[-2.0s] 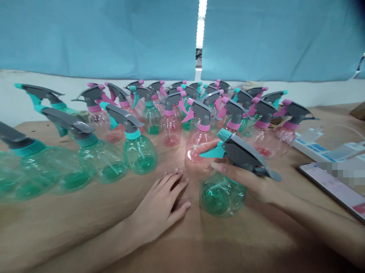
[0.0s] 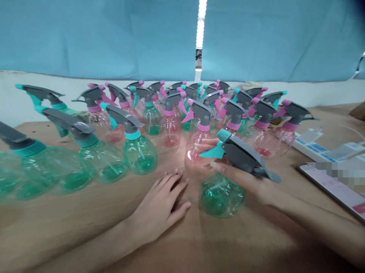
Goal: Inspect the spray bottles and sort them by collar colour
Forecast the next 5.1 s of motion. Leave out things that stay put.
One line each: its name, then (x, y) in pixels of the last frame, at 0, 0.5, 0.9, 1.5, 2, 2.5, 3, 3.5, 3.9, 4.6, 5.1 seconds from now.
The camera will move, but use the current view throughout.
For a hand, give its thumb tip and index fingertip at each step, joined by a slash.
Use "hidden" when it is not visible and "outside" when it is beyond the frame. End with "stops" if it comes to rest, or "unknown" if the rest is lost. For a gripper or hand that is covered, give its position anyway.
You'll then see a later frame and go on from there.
right hand: (212, 164)/(202, 154) (207, 173)/(198, 152) (208, 170)/(207, 170) (216, 168)/(208, 169) (210, 168)/(198, 155) (210, 174)/(200, 145) (210, 169)/(197, 155) (213, 171)/(202, 163) (213, 171)/(201, 157) (218, 168)/(214, 170) (210, 170)/(200, 165)

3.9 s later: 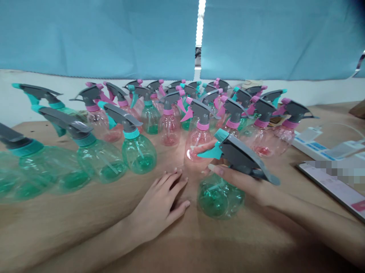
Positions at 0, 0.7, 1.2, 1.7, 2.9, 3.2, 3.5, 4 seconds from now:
green spray bottle with teal collar: (225, 179) (228, 180) (226, 181) (229, 187) (170, 144) (169, 141) stops
left hand: (187, 202)/(188, 180) (187, 201)/(188, 180) (186, 202)/(187, 180) (187, 202)/(187, 182) (167, 219)/(171, 198) (166, 220)/(172, 197) stops
right hand: (212, 170)/(200, 156) (217, 167)/(213, 169) (208, 169)/(198, 163) (215, 206)/(212, 163) (160, 156)/(174, 143) (162, 153)/(172, 135) (196, 148)/(197, 141) (191, 139)/(203, 138)

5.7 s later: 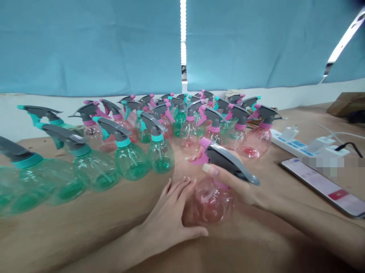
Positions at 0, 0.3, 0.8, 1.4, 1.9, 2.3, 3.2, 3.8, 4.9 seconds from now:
pink spray bottle with pink collar: (218, 183) (205, 164) (203, 162) (206, 162) (206, 164) (205, 165) (207, 169) stops
left hand: (208, 235)/(199, 183) (194, 220)/(192, 187) (191, 211)/(190, 186) stops
right hand: (201, 166)/(201, 168) (195, 154)/(204, 155) (203, 152)/(212, 159) (199, 165)/(191, 163) (197, 165)/(199, 172) (197, 165)/(202, 172) (201, 166)/(200, 169) (200, 165)/(200, 170) (203, 164)/(206, 172)

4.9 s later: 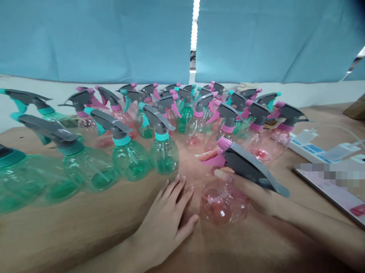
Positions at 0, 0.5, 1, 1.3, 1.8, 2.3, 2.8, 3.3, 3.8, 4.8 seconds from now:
right hand: (217, 172)/(219, 181) (216, 173)/(225, 181) (219, 175)/(214, 181) (215, 179)/(207, 174) (214, 180)/(216, 190) (215, 181)/(203, 178) (213, 177)/(202, 162) (213, 175)/(201, 161) (212, 181)/(209, 186) (217, 179)/(201, 152)

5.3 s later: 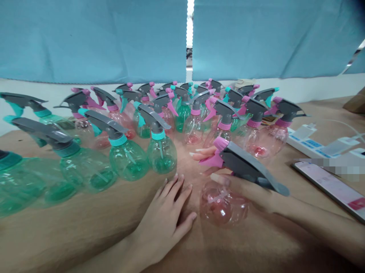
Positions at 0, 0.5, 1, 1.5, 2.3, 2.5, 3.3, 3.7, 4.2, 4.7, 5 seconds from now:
right hand: (210, 183)/(198, 175) (212, 183)/(197, 155) (211, 183)/(201, 174) (212, 182)/(214, 192) (211, 181)/(204, 176) (211, 179)/(207, 182) (209, 180)/(194, 159) (211, 178)/(197, 158) (208, 183)/(205, 190) unknown

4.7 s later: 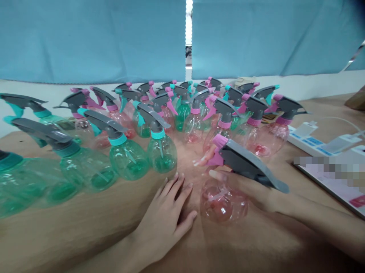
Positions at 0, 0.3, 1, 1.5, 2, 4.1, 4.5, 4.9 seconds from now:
pink spray bottle with pink collar: (232, 183) (233, 183) (232, 186) (202, 153) (191, 139) stops
pink spray bottle with pink collar: (222, 130) (222, 130) (222, 130) (222, 130) (222, 130) (272, 218) (259, 220) (241, 186)
left hand: (193, 211)/(193, 186) (193, 211)/(193, 186) (195, 210)/(192, 186) (183, 214)/(182, 195) (182, 217)/(183, 195) (246, 236)/(234, 183) (241, 243)/(224, 187) (201, 216)/(198, 185)

